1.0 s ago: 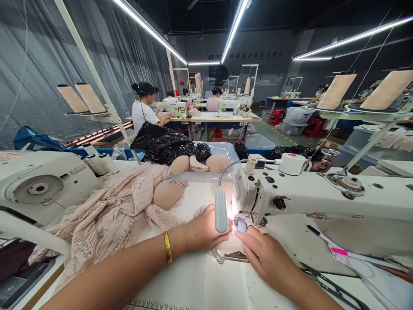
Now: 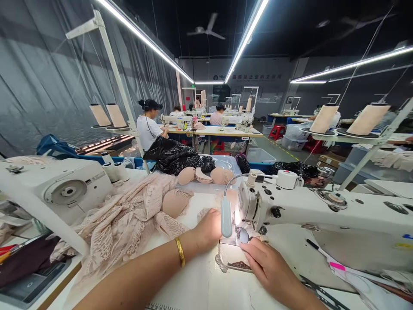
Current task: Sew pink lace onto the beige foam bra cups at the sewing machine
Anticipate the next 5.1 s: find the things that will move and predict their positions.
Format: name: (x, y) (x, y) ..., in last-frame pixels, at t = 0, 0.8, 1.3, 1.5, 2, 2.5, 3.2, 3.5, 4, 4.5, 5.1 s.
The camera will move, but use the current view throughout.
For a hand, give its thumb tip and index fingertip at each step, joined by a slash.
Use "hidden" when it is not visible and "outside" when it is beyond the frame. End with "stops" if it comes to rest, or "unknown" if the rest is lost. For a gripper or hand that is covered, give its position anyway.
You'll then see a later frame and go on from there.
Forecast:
beige bra cup with pink lace: (226, 226) (207, 281) (226, 305) (236, 296) outside outside (243, 298) (249, 290) (254, 285) (254, 287) (245, 282)
right hand: (249, 253)/(241, 255) (232, 290)/(231, 272) (236, 307)/(237, 282) outside/(227, 309) outside/(239, 291) (243, 308)/(245, 282) (247, 255)/(243, 269) (252, 249)/(241, 259) (252, 248)/(242, 251) (258, 248)/(243, 249) (259, 247)/(243, 245)

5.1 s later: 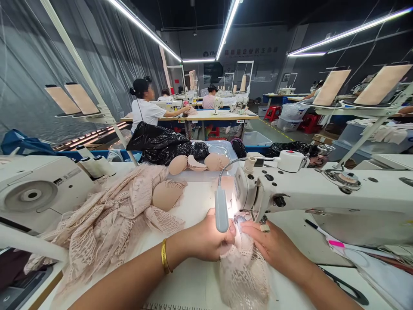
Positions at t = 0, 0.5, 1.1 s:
beige bra cup with pink lace: (244, 271) (241, 267) (241, 252)
left hand: (226, 247)/(224, 252) (225, 241)/(226, 247) (227, 232)/(226, 235)
right hand: (257, 234)/(240, 233) (256, 240)/(256, 257) (257, 226)/(251, 230)

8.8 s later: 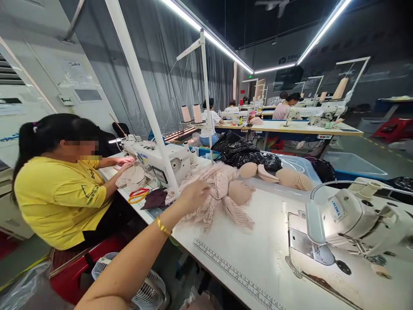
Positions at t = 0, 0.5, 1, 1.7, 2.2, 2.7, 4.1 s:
beige bra cup with pink lace: (206, 205) hidden hidden (308, 255) (309, 259) outside (319, 299)
pink lace cup piece: hidden hidden hidden (227, 215) (220, 205) stops

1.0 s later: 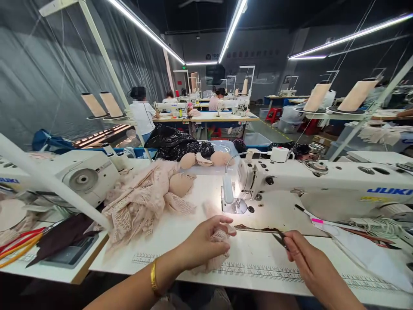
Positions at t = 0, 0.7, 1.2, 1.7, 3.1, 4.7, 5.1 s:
beige bra cup with pink lace: hidden (228, 222) (229, 224) (235, 263) (237, 250) (220, 210) (223, 212)
pink lace cup piece: hidden (170, 217) (162, 211) stops
black thread snips: (281, 239) (285, 240) (311, 231) stops
right hand: (284, 242)/(282, 243) (282, 242)/(283, 241) (234, 230)/(228, 225) (240, 231)/(238, 233) (238, 220)/(236, 216) (244, 219)/(233, 224) (249, 219)/(240, 225)

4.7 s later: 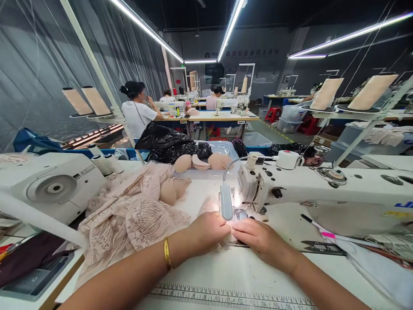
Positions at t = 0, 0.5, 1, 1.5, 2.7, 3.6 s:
beige bra cup with pink lace: (218, 222) (221, 225) (220, 226) (223, 222) (223, 236) (236, 284)
left hand: (218, 233)/(219, 238) (224, 231)/(225, 237) (228, 230)/(230, 236) (233, 226)/(236, 224) (213, 244)/(224, 232) unknown
right hand: (245, 233)/(233, 239) (251, 233)/(240, 240) (251, 235)/(241, 242) (250, 229)/(239, 230) (231, 235)/(229, 223) (247, 280)/(245, 258)

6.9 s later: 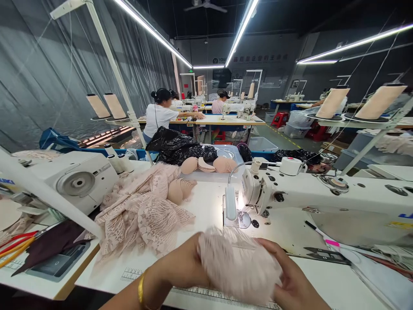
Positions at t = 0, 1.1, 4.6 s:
beige bra cup with pink lace: (240, 263) (241, 252) (244, 231)
left hand: (235, 307)/(238, 291) (226, 247)/(223, 245) (239, 226)/(232, 221)
right hand: (255, 264)/(248, 240) (261, 229)/(243, 225) (260, 235)/(250, 240)

